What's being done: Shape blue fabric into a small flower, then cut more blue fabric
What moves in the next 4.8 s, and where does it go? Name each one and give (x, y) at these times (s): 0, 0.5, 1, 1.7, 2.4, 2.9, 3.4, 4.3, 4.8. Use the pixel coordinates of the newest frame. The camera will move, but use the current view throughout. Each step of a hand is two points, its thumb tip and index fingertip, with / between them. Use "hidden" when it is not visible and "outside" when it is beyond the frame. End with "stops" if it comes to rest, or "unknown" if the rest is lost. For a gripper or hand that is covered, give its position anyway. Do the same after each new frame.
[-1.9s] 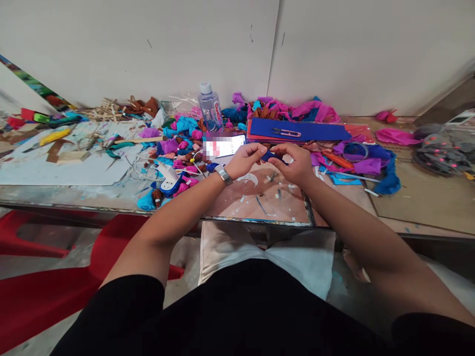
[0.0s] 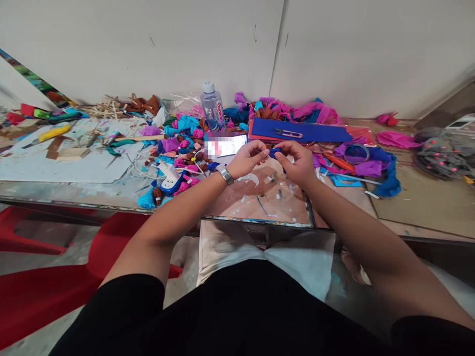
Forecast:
right hand: (276, 154)/(275, 150) (270, 160)/(266, 152) (271, 158)/(268, 150) (272, 157)/(275, 154) (268, 163)/(274, 156) (271, 158)/(274, 151) (274, 157)/(273, 156) stops

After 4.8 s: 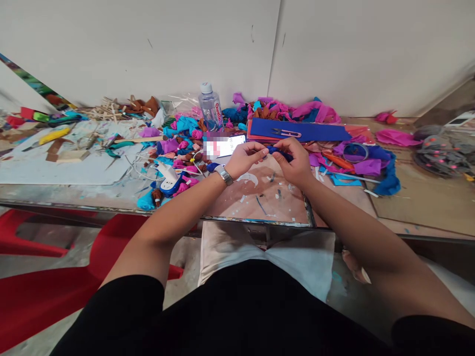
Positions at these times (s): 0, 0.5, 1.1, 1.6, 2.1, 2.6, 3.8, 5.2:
right hand: (273, 154)/(275, 149) (272, 155)/(272, 151) (276, 153)/(275, 150) (273, 154)/(274, 152) (273, 154)/(272, 153) (269, 158)/(265, 155) (270, 158)/(270, 155) (270, 155)/(272, 153)

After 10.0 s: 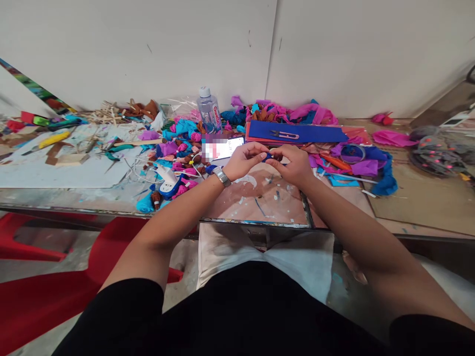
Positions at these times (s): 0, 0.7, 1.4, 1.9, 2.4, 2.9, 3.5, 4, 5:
right hand: (266, 162)/(269, 158) (270, 156)/(270, 155) (270, 156)/(272, 156) (271, 156)/(271, 158) (268, 157)/(273, 158) (272, 154)/(273, 155) stops

